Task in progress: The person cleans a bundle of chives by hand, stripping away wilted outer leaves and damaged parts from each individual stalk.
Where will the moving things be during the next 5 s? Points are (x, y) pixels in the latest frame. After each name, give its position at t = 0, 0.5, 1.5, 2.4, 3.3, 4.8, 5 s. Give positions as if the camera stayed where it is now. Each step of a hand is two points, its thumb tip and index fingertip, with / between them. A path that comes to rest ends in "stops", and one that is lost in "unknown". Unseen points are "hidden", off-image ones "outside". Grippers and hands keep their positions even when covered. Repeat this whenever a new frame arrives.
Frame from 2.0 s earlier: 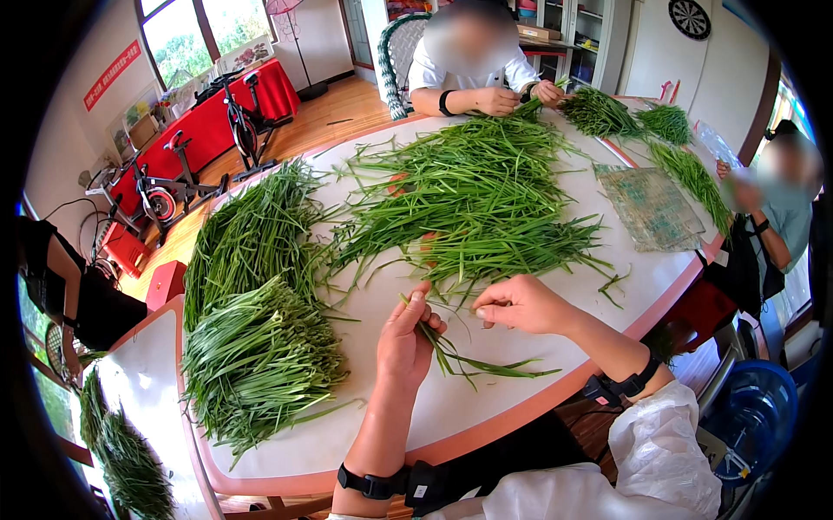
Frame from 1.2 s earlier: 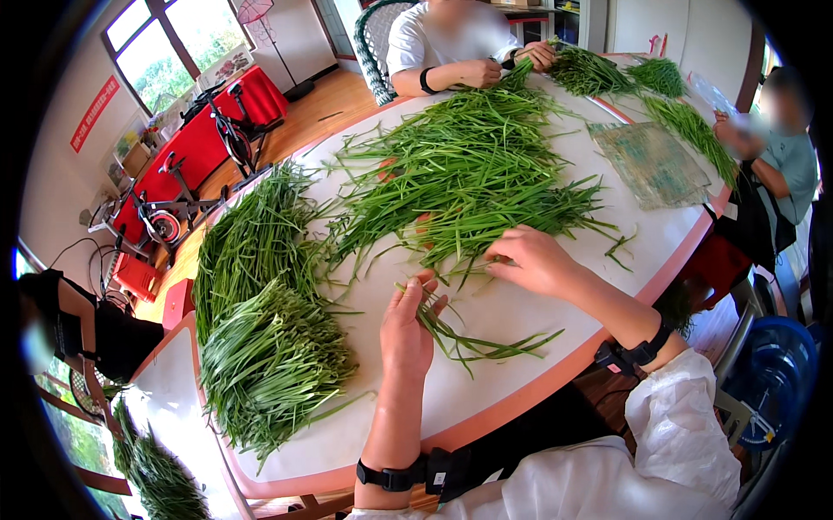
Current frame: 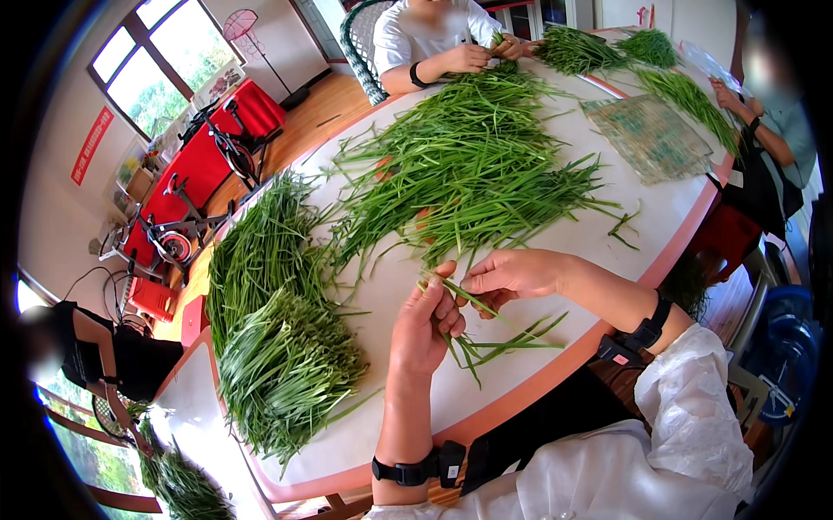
chive stalk: (471, 299) (486, 318) (495, 337) hidden hidden hidden hidden
left hand: (434, 278)/(451, 267) (445, 281)/(456, 277) (458, 285)/(472, 291) (430, 281)/(446, 274) (424, 276)/(439, 268) (431, 278)/(442, 266) (432, 278)/(444, 267)
right hand: (465, 280)/(467, 299) (472, 291)/(475, 297) (480, 231)/(477, 239) (517, 239)/(521, 232) (495, 297)/(488, 290) (488, 210)/(483, 209) (484, 209)/(482, 203)

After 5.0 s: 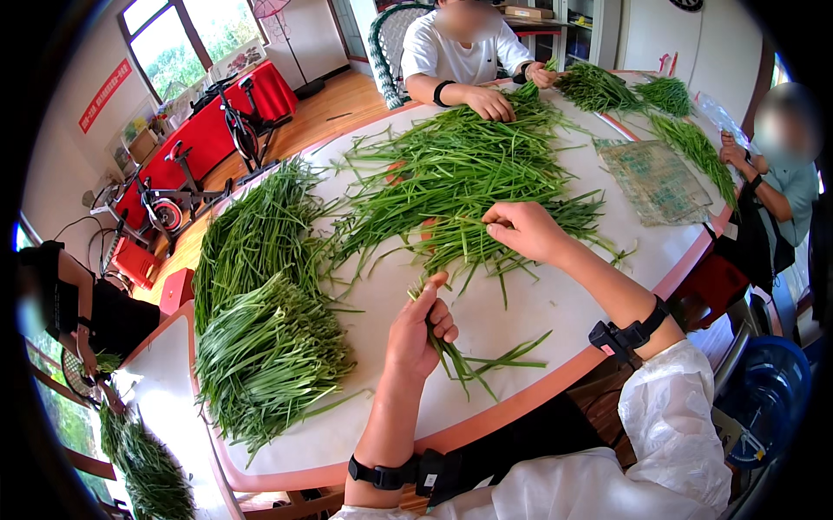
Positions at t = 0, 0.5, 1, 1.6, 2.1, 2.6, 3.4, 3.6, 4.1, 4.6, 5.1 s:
small bundle of chives: (445, 348) (442, 348) (441, 347) (440, 347) (442, 347) (430, 342) (430, 339) (431, 340) (431, 343) (424, 333) (428, 328)
chive stalk: hidden hidden (516, 226) (511, 235) (463, 295) (460, 293) (477, 301) (476, 304) (440, 300) (468, 315) hidden
right hand: (490, 227)/(488, 220) (486, 226)/(484, 221) (488, 217)/(486, 215) (487, 206)/(484, 212) (438, 281)/(441, 286) (473, 309)/(471, 319) (539, 313)/(533, 320) (567, 304)/(556, 302) (466, 322)/(468, 309) (595, 275)/(592, 277) (547, 259)/(516, 210)

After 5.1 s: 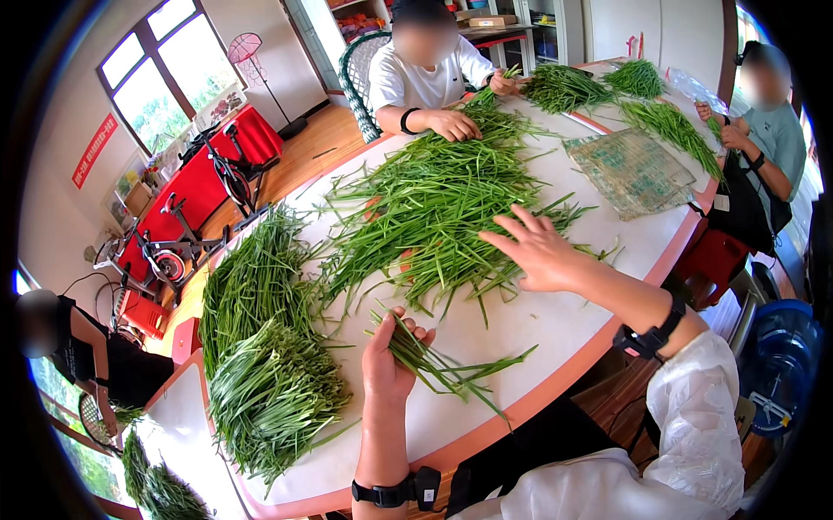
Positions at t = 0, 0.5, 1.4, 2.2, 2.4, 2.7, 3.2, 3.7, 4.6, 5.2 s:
chive stalk: hidden hidden hidden hidden hidden (516, 177) (427, 307) (454, 336) hidden hidden
right hand: (529, 271)/(490, 229) (450, 246)/(426, 233) (435, 265)/(431, 258) (424, 308)/(422, 300) (439, 262)/(436, 251) (515, 143)/(508, 140) (431, 311)/(431, 310) (490, 338)/(489, 334) (526, 278)/(524, 274) (444, 268)/(442, 259)

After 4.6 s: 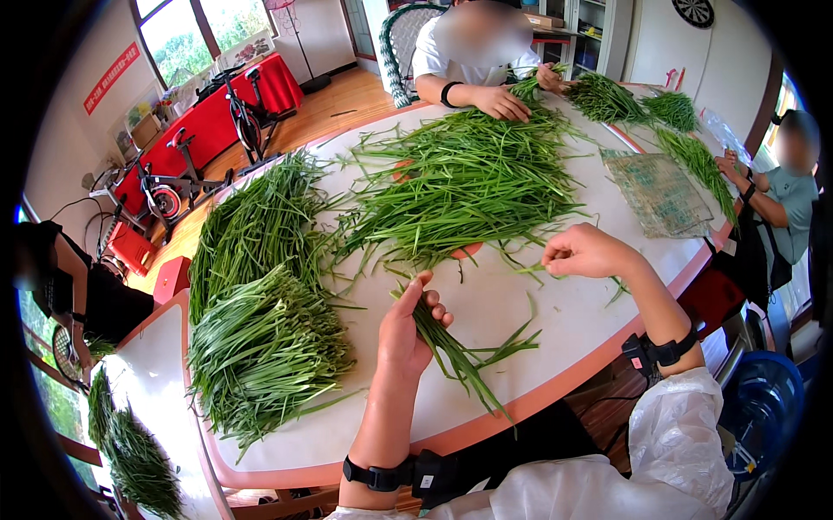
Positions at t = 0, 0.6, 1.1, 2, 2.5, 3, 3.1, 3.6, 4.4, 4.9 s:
right hand: (552, 270)/(549, 265) (468, 245)/(467, 235) (464, 223)/(463, 221) (464, 302)/(460, 302) (487, 257)/(480, 250) (461, 246)/(462, 247) (476, 250)/(476, 250) (447, 284)/(441, 273) (473, 269)/(472, 261) (481, 245)/(479, 239)

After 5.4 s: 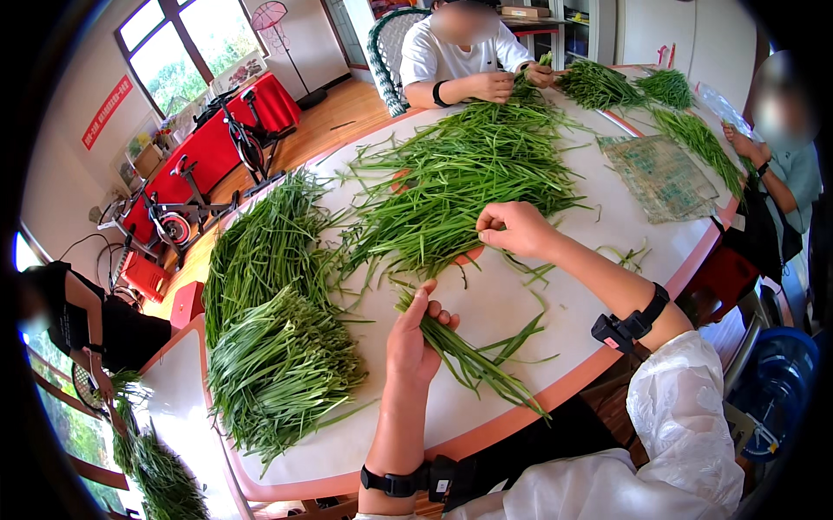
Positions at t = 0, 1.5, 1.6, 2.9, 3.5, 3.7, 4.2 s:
chive stalk: (505, 252) (466, 309) (470, 305) hidden hidden hidden hidden
right hand: (482, 240)/(482, 233) (488, 312)/(486, 323) (501, 307)/(500, 320) (468, 278)/(470, 277) (506, 251)/(502, 247) (475, 249)/(474, 243) (495, 228)/(489, 227)

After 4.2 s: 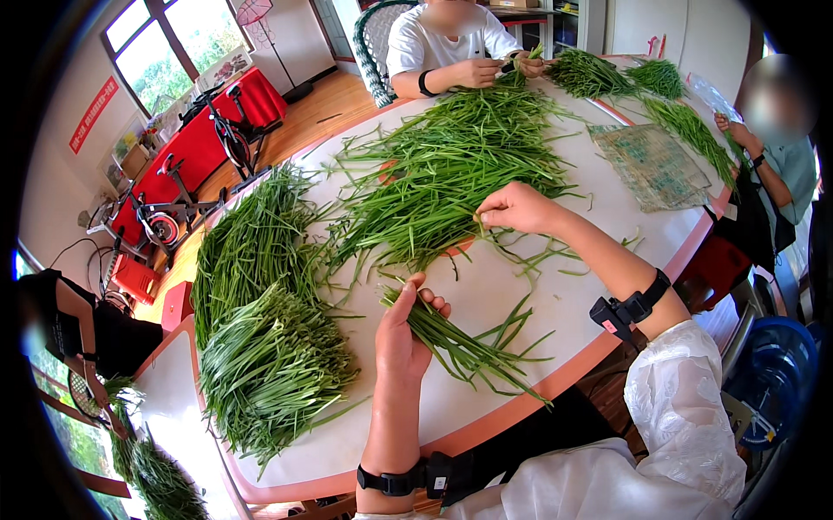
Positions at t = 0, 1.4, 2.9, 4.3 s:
small bundle of chives: (445, 334) (440, 340) (439, 339) (455, 352)
chive stalk: hidden hidden (552, 218) (475, 324)
left hand: (407, 285)/(419, 277) (415, 286)/(424, 274) (416, 288)/(425, 278) (445, 294)/(453, 290)
right hand: (484, 219)/(478, 218) (464, 293)/(460, 289) (545, 191)/(533, 196) (560, 245)/(562, 231)

